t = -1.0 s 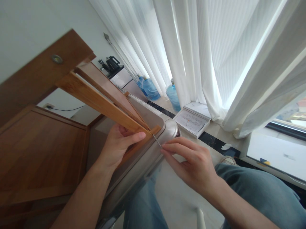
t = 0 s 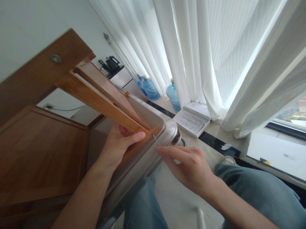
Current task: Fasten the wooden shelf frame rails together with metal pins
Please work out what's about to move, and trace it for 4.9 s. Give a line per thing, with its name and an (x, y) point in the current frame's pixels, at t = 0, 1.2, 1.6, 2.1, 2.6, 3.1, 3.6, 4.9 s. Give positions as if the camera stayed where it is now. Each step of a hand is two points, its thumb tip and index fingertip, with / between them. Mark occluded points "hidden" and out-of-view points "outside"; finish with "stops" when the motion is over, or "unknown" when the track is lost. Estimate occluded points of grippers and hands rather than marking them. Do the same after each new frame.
right hand: (165, 155)/(156, 153) (167, 151)/(161, 150) (167, 149)/(162, 148) (166, 153)/(159, 150) (166, 153)/(158, 150) (162, 155)/(159, 150) (164, 153)/(160, 150) (163, 148)/(160, 145)

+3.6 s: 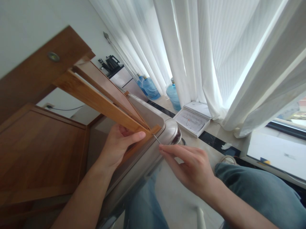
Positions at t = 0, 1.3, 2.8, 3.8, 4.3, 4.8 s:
wooden shelf frame: (54, 130) (53, 130) (53, 135) (26, 164) (5, 181) (5, 181)
metal hex key: (158, 141) (157, 139) (185, 132) (192, 141) (193, 139) (195, 138)
left hand: (146, 134)/(141, 120) (146, 133)/(140, 120) (147, 130)/(140, 118) (146, 129)/(141, 122) (6, 188)/(20, 187) unknown
right hand: (164, 153)/(160, 150) (163, 148)/(160, 145) (186, 128)/(188, 145) (198, 139)/(191, 140) (194, 136)/(188, 128) (197, 132)/(192, 136)

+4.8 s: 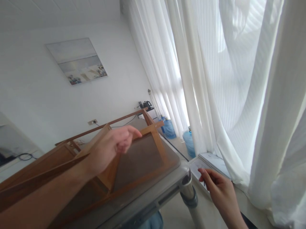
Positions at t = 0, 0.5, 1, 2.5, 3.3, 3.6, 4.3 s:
wooden shelf frame: (93, 165) (93, 165) (93, 165) (93, 165) (96, 158) (97, 156) (105, 150)
left hand: (133, 134)/(142, 139) (167, 212)/(169, 213) (169, 212)/(170, 213) (81, 179)/(70, 160) (84, 154)/(81, 154) (80, 154)/(79, 151) (72, 154)/(69, 149)
right hand: (199, 170)/(198, 174) (200, 171)/(199, 179) (184, 183)/(182, 193) unknown

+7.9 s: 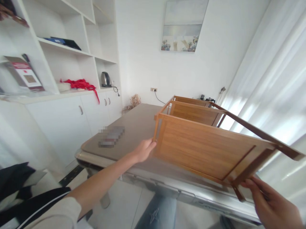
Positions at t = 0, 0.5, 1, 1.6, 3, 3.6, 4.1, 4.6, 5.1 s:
wooden shelf frame: (198, 134) (186, 128) (195, 130) (190, 127) (197, 130) (197, 127) (195, 126) (194, 124) (192, 123)
metal hex key: hidden hidden hidden hidden (174, 147) (169, 131) hidden hidden hidden
left hand: (156, 142)/(159, 145) (149, 135)/(147, 139) (143, 128)/(140, 129) (158, 136)/(154, 119) (161, 126)/(159, 122) (163, 126)/(159, 123) stops
right hand: (245, 181)/(242, 177) (224, 171)/(219, 179) (205, 177)/(194, 172) (168, 166)/(164, 158) (176, 149)/(171, 149) (172, 135)/(168, 133) (169, 131)/(165, 129) (167, 130)/(164, 130) (175, 136)/(172, 132)

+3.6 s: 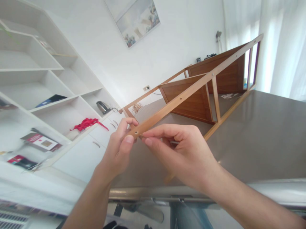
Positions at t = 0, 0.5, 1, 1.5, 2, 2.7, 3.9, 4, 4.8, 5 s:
wooden shelf frame: (189, 103) (183, 103) (178, 102) (173, 103) (167, 104) (165, 105) stops
metal hex key: (142, 136) hidden hidden hidden (203, 191) (187, 201) (173, 174) (171, 177) (144, 143) (141, 140)
right hand: (150, 140)/(141, 139) (143, 136)/(133, 138) (140, 136)/(134, 138) (153, 140)/(151, 134) (190, 162)/(184, 158) (187, 190)/(180, 178) (168, 156)/(176, 161) (168, 154)/(177, 158) (153, 153)/(154, 153) (153, 152)/(152, 152)

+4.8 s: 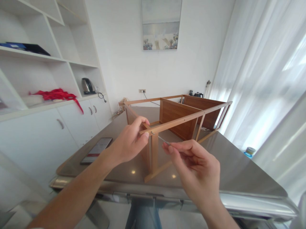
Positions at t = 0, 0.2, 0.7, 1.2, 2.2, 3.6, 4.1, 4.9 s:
metal hex key: (164, 141) (161, 139) (159, 138) (158, 138) (157, 138) (158, 139) (157, 138) (178, 143)
left hand: (147, 132)/(148, 127) (146, 132)/(148, 127) (146, 132)/(149, 127) (146, 132)/(149, 127) (146, 132)/(148, 128) (147, 132)/(149, 127) (146, 132)/(149, 128) (164, 137)/(163, 131)
right hand: (170, 150)/(170, 150) (169, 149)/(168, 149) (167, 149)/(164, 148) (164, 146)/(160, 146) (160, 151)/(160, 145) (165, 147)/(163, 142) (164, 156)/(160, 148) (182, 158)/(183, 149)

